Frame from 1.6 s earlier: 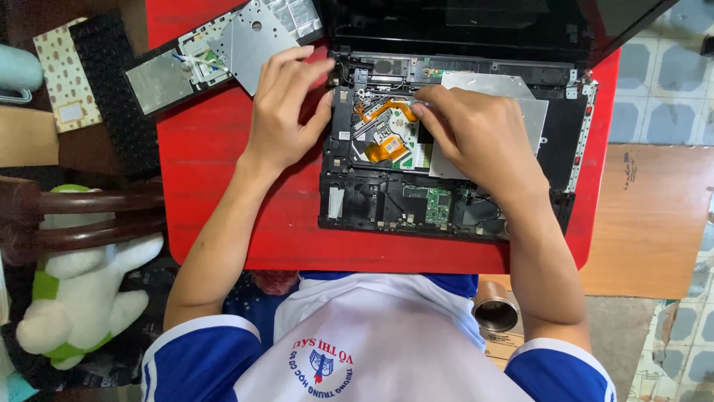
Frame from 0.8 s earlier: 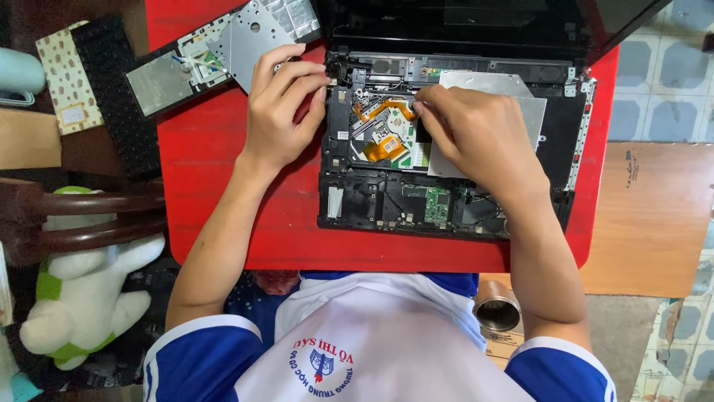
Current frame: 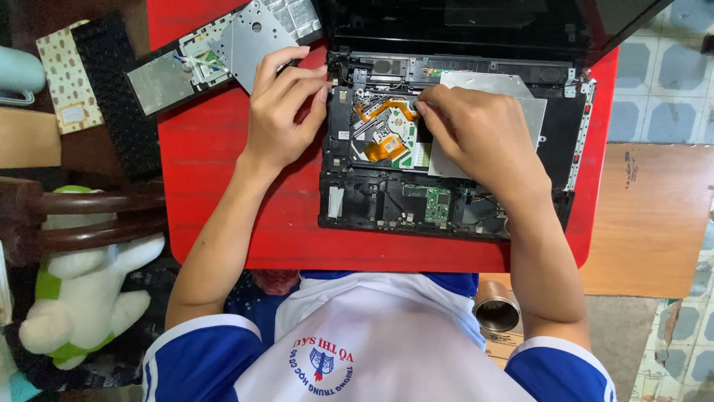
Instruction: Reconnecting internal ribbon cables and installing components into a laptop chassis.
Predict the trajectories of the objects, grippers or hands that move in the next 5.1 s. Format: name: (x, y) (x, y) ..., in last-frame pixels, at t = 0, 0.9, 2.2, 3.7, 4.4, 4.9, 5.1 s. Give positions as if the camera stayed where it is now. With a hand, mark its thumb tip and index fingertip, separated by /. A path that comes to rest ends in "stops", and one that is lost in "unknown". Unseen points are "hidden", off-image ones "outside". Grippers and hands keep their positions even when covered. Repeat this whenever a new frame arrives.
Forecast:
left hand: (324, 86)/(325, 88) (327, 86)/(326, 90) (331, 90)/(332, 89) (333, 93)/(333, 92) stops
right hand: (426, 107)/(429, 106) (426, 105)/(438, 111) (425, 107)/(429, 105) (408, 109)/(403, 98) (411, 112)/(401, 99) (406, 107)/(400, 97) (407, 106)/(400, 95)

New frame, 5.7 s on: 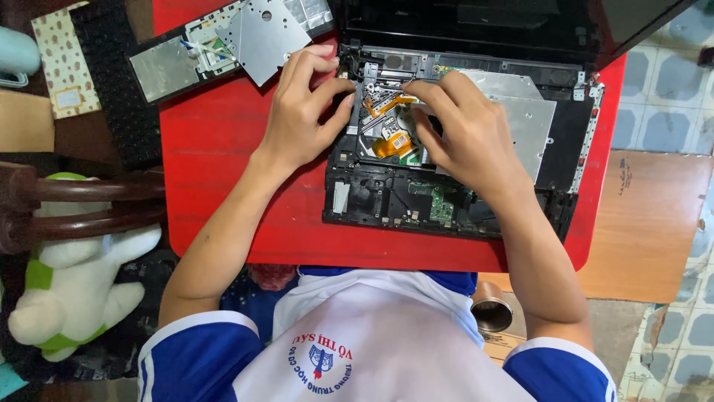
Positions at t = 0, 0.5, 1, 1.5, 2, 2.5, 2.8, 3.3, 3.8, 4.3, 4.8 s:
right hand: (419, 107)/(410, 85) (423, 107)/(414, 90) (414, 110)/(412, 105) (420, 107)/(414, 95) (410, 112)/(402, 96) (407, 113)/(404, 91) (400, 113)/(401, 92) (400, 113)/(400, 94) (397, 106)/(395, 97) (404, 109)/(397, 99) (409, 112)/(402, 97)

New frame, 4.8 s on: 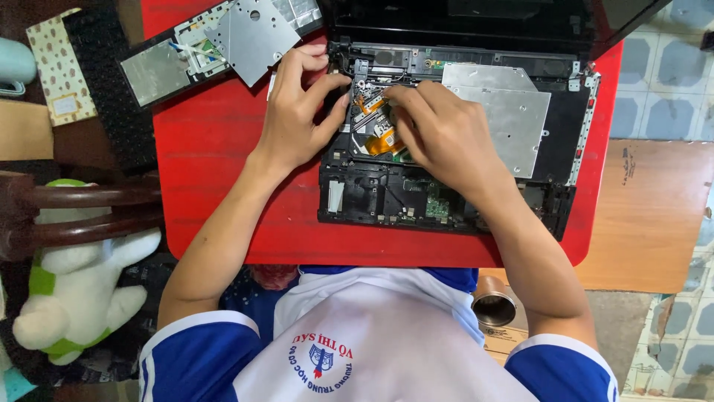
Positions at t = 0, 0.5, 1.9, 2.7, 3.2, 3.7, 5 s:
left hand: (347, 90)/(344, 78) (346, 90)/(345, 78) (346, 90)/(345, 78) (347, 89)/(345, 80) (340, 83)/(340, 72) (336, 81)/(337, 67) (324, 68)/(333, 58)

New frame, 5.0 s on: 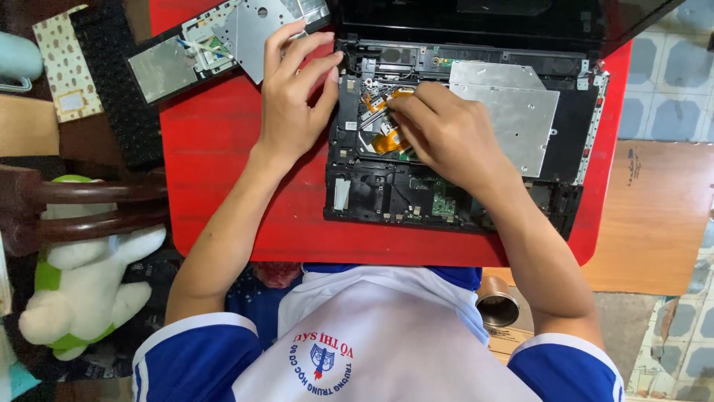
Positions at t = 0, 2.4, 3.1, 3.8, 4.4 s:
thin black cable with white end: (388, 90) hidden (386, 63) (382, 63) (379, 65)
left hand: (332, 65)/(342, 55) (342, 48)/(338, 45) (339, 57)/(344, 37) (375, 102)/(354, 32) (375, 98)/(349, 31)

